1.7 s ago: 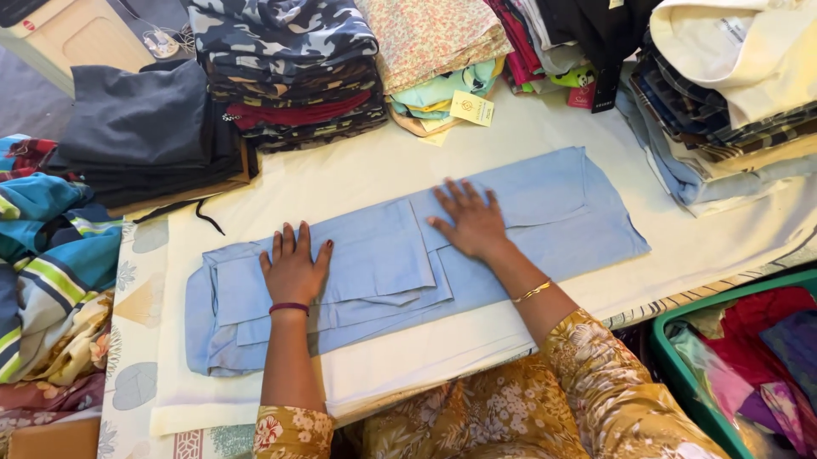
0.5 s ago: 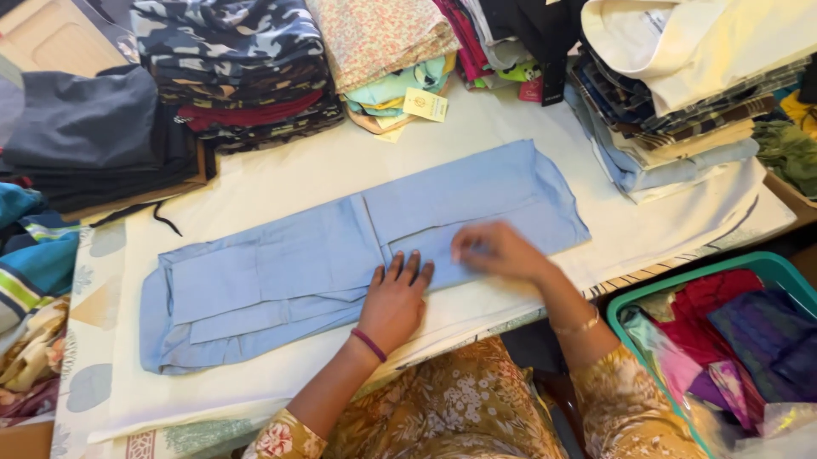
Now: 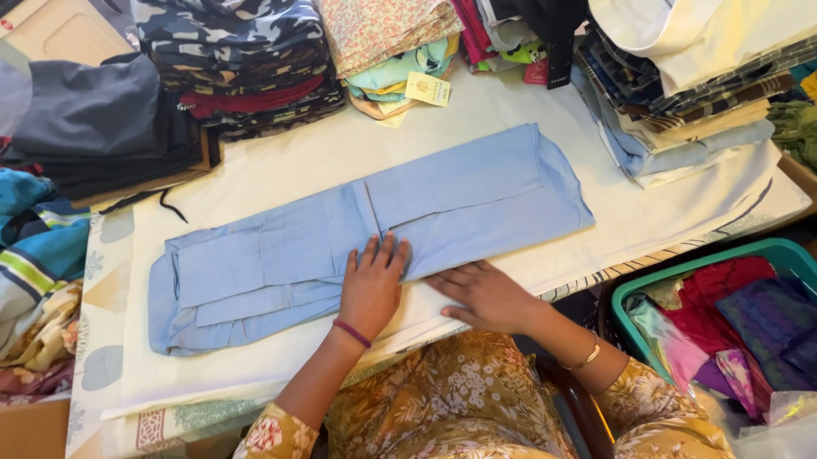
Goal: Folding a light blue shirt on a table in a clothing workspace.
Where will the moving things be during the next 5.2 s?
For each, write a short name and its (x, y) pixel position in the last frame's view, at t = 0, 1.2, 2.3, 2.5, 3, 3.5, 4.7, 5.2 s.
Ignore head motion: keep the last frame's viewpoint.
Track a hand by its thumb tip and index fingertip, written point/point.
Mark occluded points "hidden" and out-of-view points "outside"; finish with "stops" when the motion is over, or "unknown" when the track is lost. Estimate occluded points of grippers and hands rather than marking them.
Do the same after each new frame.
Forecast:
light blue shirt: (370, 240) (297, 269) (347, 225) (346, 222) (346, 223) (348, 230) (323, 223) (320, 221)
left hand: (395, 285)/(407, 243) (206, 263)/(229, 251) (285, 224)/(246, 191) (268, 196)/(244, 193) (262, 194)/(262, 189) (319, 199)/(299, 184) (293, 289)/(292, 285) (285, 295)/(288, 281)
right hand: (444, 316)/(429, 279) (319, 259)/(317, 223) (414, 148)/(418, 116) (407, 150)/(405, 136) (407, 143)/(406, 144) (379, 181)/(386, 152) (444, 242)/(436, 235) (440, 257)/(432, 239)

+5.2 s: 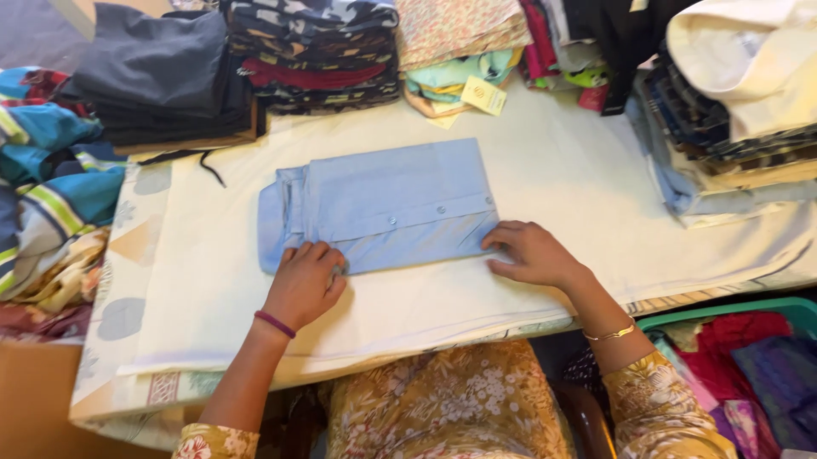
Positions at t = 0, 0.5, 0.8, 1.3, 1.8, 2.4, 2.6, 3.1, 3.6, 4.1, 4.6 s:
light blue shirt: (379, 208) (380, 211) (380, 216) (380, 215) (387, 215) (365, 203) (332, 207) (340, 210) (334, 214) (343, 216) (343, 211)
left hand: (337, 276)/(341, 262) (380, 183)/(365, 164) (356, 187)/(333, 171) (385, 183)/(367, 162) (384, 183)/(376, 167) (379, 193)/(372, 171) (345, 179)/(362, 158) (352, 223)/(330, 190) (359, 174)/(348, 158) (349, 173)/(336, 154) (357, 202)/(337, 171)
right hand: (497, 263)/(490, 244) (427, 180)/(437, 153) (431, 183)/(446, 155) (459, 183)/(492, 156) (470, 208)/(473, 171) (406, 166)/(406, 109) (340, 191)/(326, 134) (349, 224)/(349, 182) (339, 258)/(344, 212) (361, 185)/(364, 165) (373, 182)/(388, 151)

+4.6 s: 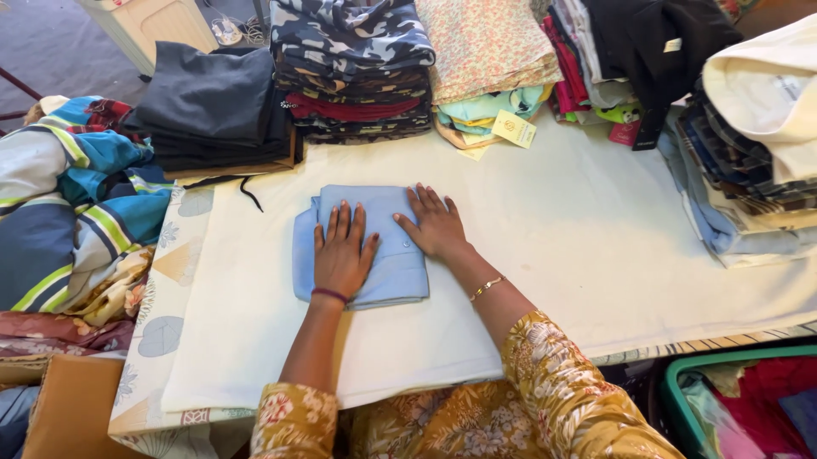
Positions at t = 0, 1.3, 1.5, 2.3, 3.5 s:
light blue shirt: (364, 246) (455, 230) (453, 241) (452, 248) (456, 239)
left hand: (378, 239)/(360, 207) (378, 190)/(385, 197) (403, 231)/(380, 196) (436, 214)/(408, 191) (426, 226)/(423, 196)
right hand: (394, 219)/(410, 189) (503, 195)/(506, 180) (497, 230)/(514, 188) (470, 202)/(486, 179) (497, 215)/(505, 195)

